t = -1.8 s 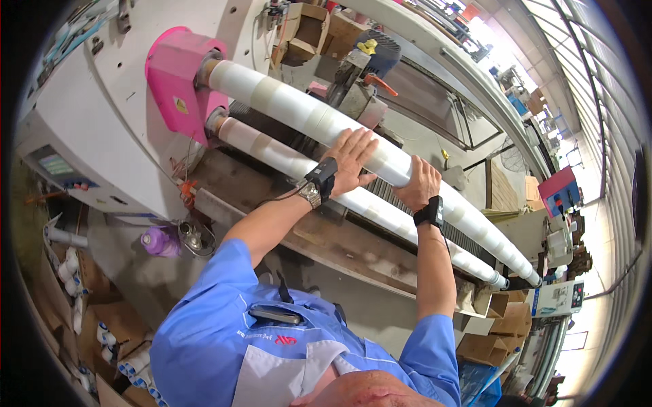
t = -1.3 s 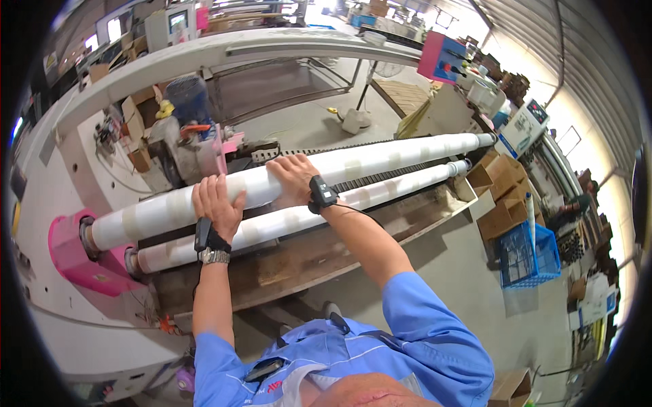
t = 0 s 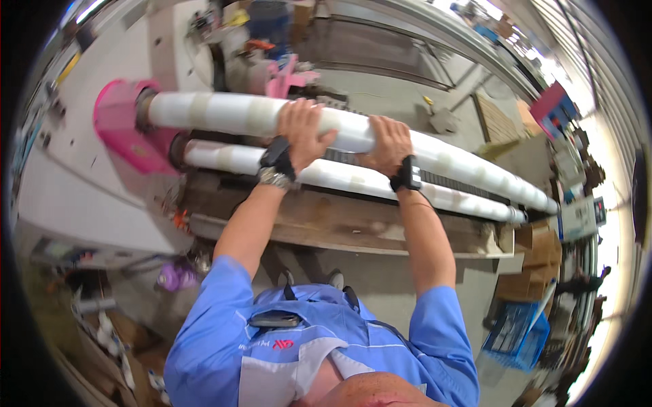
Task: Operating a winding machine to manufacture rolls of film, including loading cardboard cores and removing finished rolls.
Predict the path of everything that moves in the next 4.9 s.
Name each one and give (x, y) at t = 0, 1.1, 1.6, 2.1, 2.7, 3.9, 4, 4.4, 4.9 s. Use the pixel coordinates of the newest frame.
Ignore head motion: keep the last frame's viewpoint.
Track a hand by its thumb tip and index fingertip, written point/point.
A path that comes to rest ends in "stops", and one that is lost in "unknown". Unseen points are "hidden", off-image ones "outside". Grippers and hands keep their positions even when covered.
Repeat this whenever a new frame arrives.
left hand: (335, 130)/(320, 106) (329, 133)/(314, 107) (318, 134)/(305, 108) (320, 133)/(309, 108) (321, 134)/(310, 110) (327, 136)/(313, 112) (323, 137)/(310, 113) (325, 138)/(313, 112) (318, 136)/(307, 111)
right hand: (366, 151)/(372, 120) (359, 150)/(366, 118) (351, 154)/(360, 123) (354, 156)/(364, 126) (358, 154)/(365, 124) (357, 157)/(365, 122) (354, 158)/(362, 122) (351, 160)/(363, 126) (345, 163)/(358, 128)

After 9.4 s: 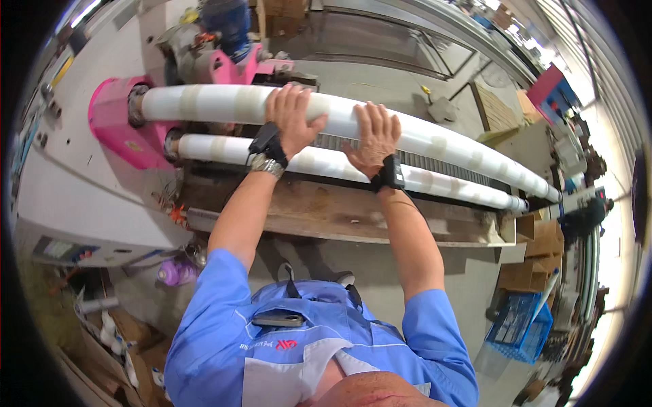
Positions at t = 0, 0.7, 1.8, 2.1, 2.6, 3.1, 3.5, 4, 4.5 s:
left hand: (322, 114)/(308, 90) (321, 121)/(309, 87) (315, 132)/(313, 90) (313, 131)/(310, 89) (320, 128)/(315, 88) (321, 128)/(316, 90) (310, 128)/(313, 90) (308, 113)/(301, 84) (324, 155)/(319, 149)
right hand: (349, 144)/(358, 107) (351, 143)/(361, 108) (353, 143)/(362, 107) (350, 143)/(359, 107) (354, 142)/(364, 106) (354, 143)/(365, 106) (353, 144)/(358, 108) (337, 215)/(342, 196) (383, 346)/(381, 350)

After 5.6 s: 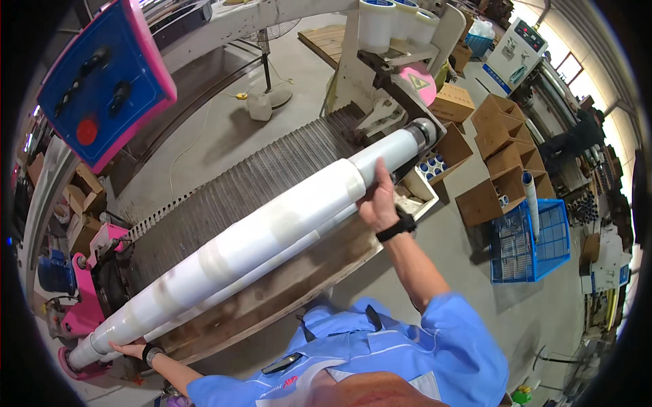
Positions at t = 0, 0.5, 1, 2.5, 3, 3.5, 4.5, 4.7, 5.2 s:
thick white film roll, slit into sections: (219, 259) (230, 252) (238, 255) hidden hidden hidden hidden hidden hidden
white film roll, slit into sections: (260, 273) (260, 273) (260, 273) (260, 273) (260, 273) (260, 273) (248, 277) (261, 272) (281, 263)
narrow film offcut ring: (354, 178) (392, 149) (406, 139) (519, 164) (507, 179) (454, 47) hidden hidden hidden
left hand: (108, 343)/(112, 328) (117, 333)/(121, 321) (124, 331)/(127, 320) (475, 176)/(468, 168) (453, 157)/(448, 154) (377, 258)/(380, 262) (188, 323)/(200, 326) (168, 328)/(177, 325) (189, 334)/(191, 332)
right hand: (385, 165)/(363, 163) (405, 143)/(385, 140) (408, 137)/(392, 131) (513, 166)/(523, 159) (504, 177)/(505, 178) (465, 56)/(457, 59) (376, 173)/(369, 173) (389, 169)/(377, 172) (372, 182)/(361, 186)

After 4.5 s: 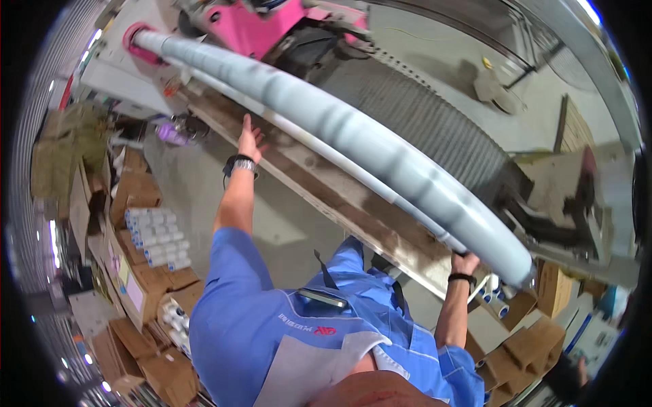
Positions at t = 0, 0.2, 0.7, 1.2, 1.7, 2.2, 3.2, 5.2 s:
white film roll, slit into sections: (326, 153) (339, 161) (360, 175) (499, 275) (476, 262) (485, 290) hidden hidden
narrow film offcut ring: hidden hidden hidden (540, 326) (465, 329) (451, 345) (613, 259) hidden
left hand: (248, 116)/(253, 127) (234, 100)/(243, 105) (240, 121)/(243, 121) (433, 227)/(442, 217) (474, 300)/(474, 290) (471, 288)/(468, 287) (349, 259)/(344, 266) (157, 104)/(160, 101)
right hand: (476, 241)/(474, 233) (484, 254)/(477, 243) (467, 242)/(460, 232) (538, 321)/(541, 316) (469, 325)/(466, 324) (452, 343)/(449, 340) (572, 285)/(567, 277) (129, 58)/(139, 45)

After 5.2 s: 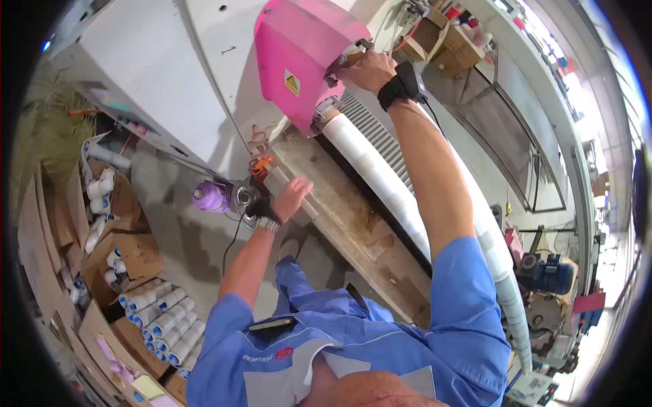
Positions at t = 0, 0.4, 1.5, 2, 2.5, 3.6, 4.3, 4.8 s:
white film roll with brown core end: (479, 209) (511, 270) (528, 345) (520, 368) hidden hidden hidden hidden
white film roll with brown core end: (392, 193) (406, 233) (481, 319) (467, 322) (500, 358) hidden hidden hidden
left hand: (302, 195)/(304, 186) (313, 132)/(321, 130) (459, 278)/(457, 270) (455, 274)/(448, 269) (493, 338)/(491, 335) (503, 381)/(501, 380) outside outside/(506, 404)
right hand: (334, 77)/(357, 65) (465, 239)/(485, 219) (512, 327)/(525, 323) (512, 363)/(519, 361) (508, 378)/(509, 373) outside/(452, 401) outside outside

